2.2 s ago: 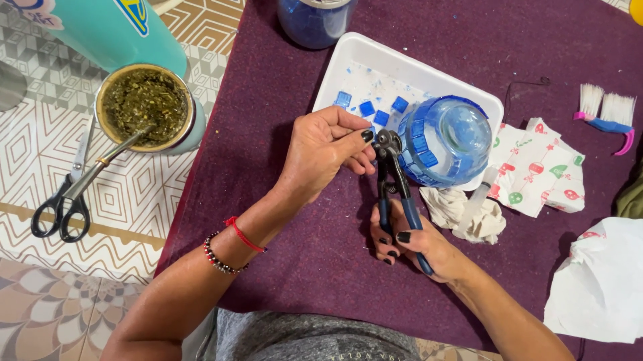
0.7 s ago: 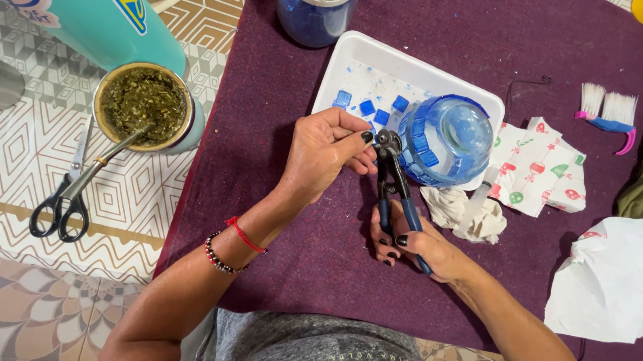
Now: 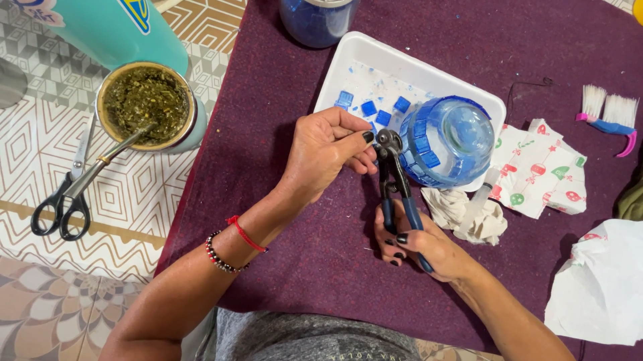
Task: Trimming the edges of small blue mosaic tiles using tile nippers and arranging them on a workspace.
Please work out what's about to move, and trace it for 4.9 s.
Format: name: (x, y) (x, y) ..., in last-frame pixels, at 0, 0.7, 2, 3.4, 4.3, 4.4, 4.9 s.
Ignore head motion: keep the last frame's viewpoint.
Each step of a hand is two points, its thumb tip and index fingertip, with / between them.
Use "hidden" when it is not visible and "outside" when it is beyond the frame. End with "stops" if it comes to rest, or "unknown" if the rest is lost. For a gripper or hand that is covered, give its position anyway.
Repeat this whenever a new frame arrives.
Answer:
right hand: (396, 240)/(374, 227) (394, 235)/(372, 221) (411, 234)/(368, 209) (393, 241)/(368, 221) (396, 244)/(367, 219) (396, 244)/(368, 219) (392, 241)/(368, 218)

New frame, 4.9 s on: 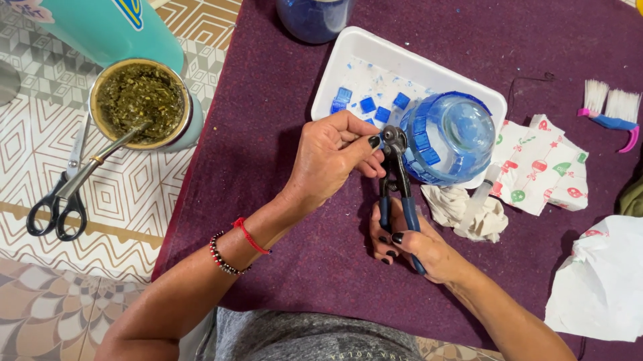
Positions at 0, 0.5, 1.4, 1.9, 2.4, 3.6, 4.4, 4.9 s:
small blue mosaic tile: (381, 138) (380, 139) (380, 140) (382, 137) (380, 134) (375, 129) (372, 129) (379, 130)
left hand: (377, 141)/(378, 134) (376, 142)/(378, 135) (376, 143)/(378, 135) (376, 140)/(378, 133) (374, 134)/(375, 128) stops
right hand: (392, 239)/(367, 216) (392, 239)/(367, 218) (392, 241)/(364, 217) (398, 238)/(370, 213) (401, 240)/(365, 214) (398, 243)/(363, 217) (393, 235)/(369, 222) (421, 233)/(376, 208)

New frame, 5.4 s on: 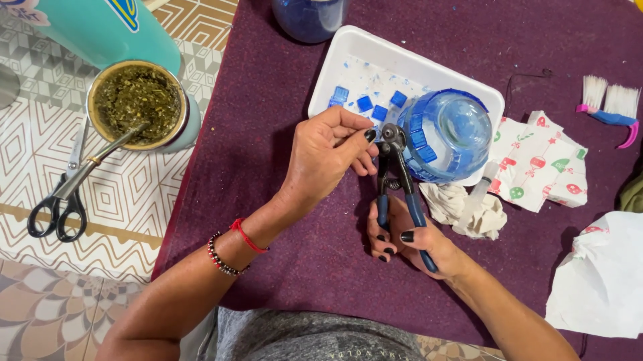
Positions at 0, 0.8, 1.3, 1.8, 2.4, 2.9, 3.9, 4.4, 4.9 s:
left hand: (370, 135)/(372, 127) (370, 135)/(372, 130) (368, 134)/(370, 129) (370, 136)/(373, 130) (365, 131)/(370, 116) (366, 133)/(372, 122) (363, 124)/(372, 114) (363, 131)/(370, 121) (366, 132)/(372, 123)
right hand: (403, 238)/(363, 213) (391, 236)/(364, 216) (391, 231)/(367, 218) (389, 235)/(366, 217) (400, 231)/(368, 210) (405, 232)/(368, 210) (410, 235)/(369, 207) (401, 241)/(364, 215) (393, 241)/(365, 219)

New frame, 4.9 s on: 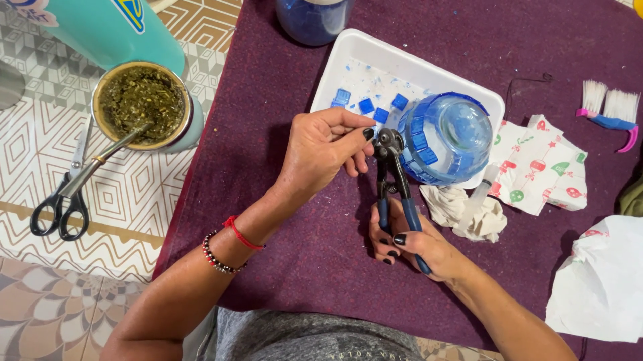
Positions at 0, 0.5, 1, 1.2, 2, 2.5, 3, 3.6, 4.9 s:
tile nippers with blue handles: (394, 185) (394, 185) (394, 182) (393, 190) (397, 187) (365, 214) (373, 226) (403, 223) (403, 223)
small blue mosaic tile: (376, 130) (375, 130) (373, 131) (363, 118) (363, 112) (349, 101) (400, 168) (433, 182) (443, 167)
left hand: (367, 134)/(373, 125) (367, 134)/(373, 125) (365, 131)/(373, 122) (348, 120)/(368, 110) (345, 115)/(365, 109) (342, 107)/(350, 88) (395, 168)/(392, 145) (421, 187)/(417, 189) (410, 174)/(443, 169)
right hand: (394, 243)/(366, 220) (396, 245)/(367, 219) (391, 238)/(365, 220) (391, 249)/(375, 238) (398, 238)/(383, 225) (372, 252)/(384, 204) (341, 261)/(377, 197) (435, 192)/(437, 188) (447, 171)/(454, 165)

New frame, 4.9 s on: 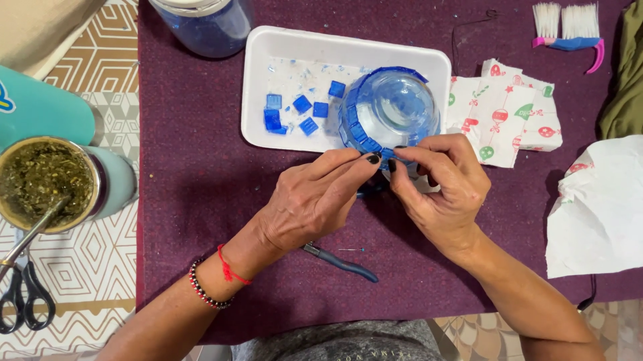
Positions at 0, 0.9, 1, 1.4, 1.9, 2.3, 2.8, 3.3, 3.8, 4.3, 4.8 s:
tile nippers with blue handles: (328, 252) (328, 252) (328, 252) (328, 252) (328, 252) (289, 248) (284, 246) (276, 188) (284, 176) (280, 191) (277, 191)
small blue mosaic tile: (387, 154) (386, 156) (387, 156) (389, 161) (318, 130) (263, 107) (253, 102) (279, 123) (286, 127) (294, 134) (295, 132)
left hand: (354, 172)/(382, 160) (348, 171)/(376, 158) (348, 168)/(375, 156) (371, 177)/(392, 167) (311, 144)/(324, 144) (249, 111)/(251, 100) (251, 113)/(248, 86) (271, 125)/(274, 123) (280, 131)/(285, 119) (289, 140)/(292, 128) (292, 140)/(295, 129)
right hand: (396, 155)/(401, 147) (403, 157)/(403, 148) (405, 158)/(404, 147) (397, 160)/(399, 153) (339, 254)/(350, 212) (332, 270)/(328, 198) (341, 256)/(339, 191) (347, 227)/(328, 207) (355, 228)/(321, 202) (355, 232)/(321, 210) (348, 226)/(320, 211)

